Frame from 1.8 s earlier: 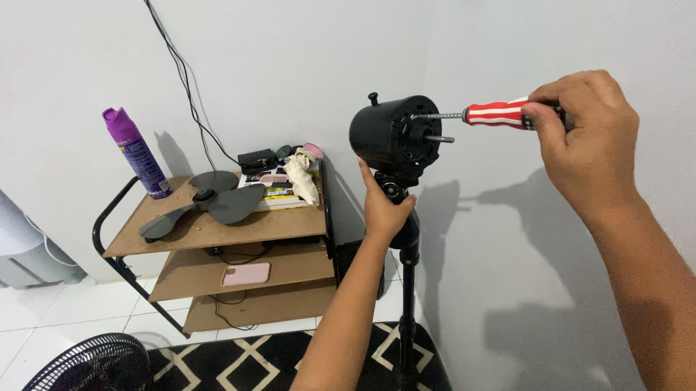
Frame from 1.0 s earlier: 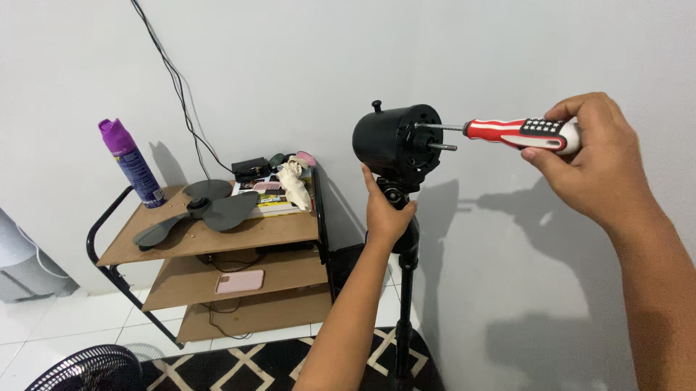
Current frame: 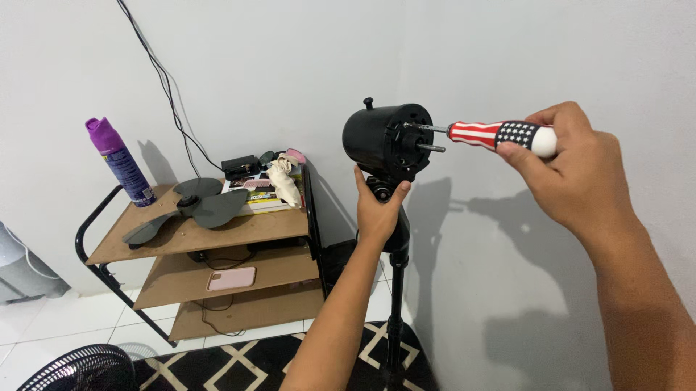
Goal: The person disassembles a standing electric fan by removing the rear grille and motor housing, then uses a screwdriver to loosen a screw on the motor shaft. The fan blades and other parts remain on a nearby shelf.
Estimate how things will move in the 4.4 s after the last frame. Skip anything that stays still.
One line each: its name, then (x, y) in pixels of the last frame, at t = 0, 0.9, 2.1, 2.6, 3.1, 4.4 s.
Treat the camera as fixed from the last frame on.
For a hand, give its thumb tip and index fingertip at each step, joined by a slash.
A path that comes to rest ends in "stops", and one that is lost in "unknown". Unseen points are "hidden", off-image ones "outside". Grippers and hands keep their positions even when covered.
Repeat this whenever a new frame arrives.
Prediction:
American flag screwdriver: (482, 135) (479, 140) (482, 145) (479, 134) (482, 143) (502, 128)
right hand: (510, 143)/(533, 134) (490, 164)/(509, 129) (498, 158)/(513, 145) (508, 158)/(515, 136) (499, 140)/(503, 147) (526, 141)/(540, 124)

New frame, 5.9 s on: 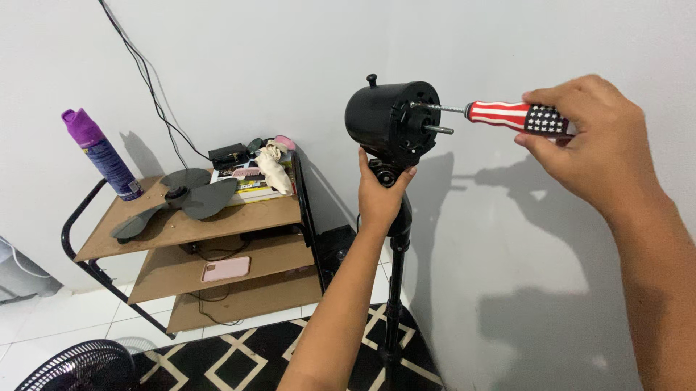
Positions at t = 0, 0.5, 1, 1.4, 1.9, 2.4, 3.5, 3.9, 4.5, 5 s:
black standing fan body: (393, 135) (392, 137) (381, 140) (357, 146) (323, 158) (179, 194) (42, 208) (58, 203) outside outside
American flag screwdriver: (497, 114) (496, 122) (492, 132) (465, 147) (434, 171) (316, 221) (225, 219) (228, 205) (213, 221) (211, 227)
left hand: (416, 170)/(357, 150) (414, 171)/(356, 153) (397, 187)/(345, 156) (373, 189)/(326, 159) (346, 198)/(298, 174) (214, 228)/(171, 214) (69, 250)/(27, 230) (79, 236)/(28, 215) (6, 215)/outside outside
right hand: (515, 136)/(531, 101) (510, 141)/(531, 111) (511, 155)/(531, 125) (490, 162)/(496, 142) (461, 182)/(446, 181) (339, 220)/(334, 230) (245, 215)/(246, 226) (246, 200)/(241, 210) (219, 221)/(225, 218) (215, 231)/(222, 224)

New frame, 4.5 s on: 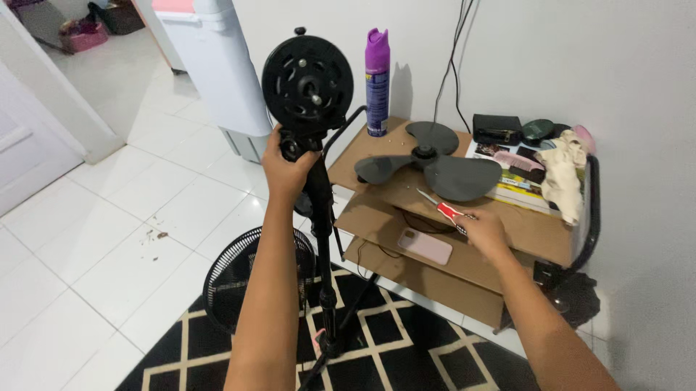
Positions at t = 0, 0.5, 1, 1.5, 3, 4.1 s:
black standing fan body: (307, 109) (293, 100) (293, 97) (292, 99) (291, 103) (300, 99)
American flag screwdriver: (447, 212) (439, 214) (441, 211) (443, 212) (452, 225) (428, 169)
right hand: (456, 218)/(459, 213) (443, 223)/(450, 216) (445, 222)/(452, 215) (451, 219)/(455, 214) (471, 229)/(462, 232) (458, 176)/(438, 178)

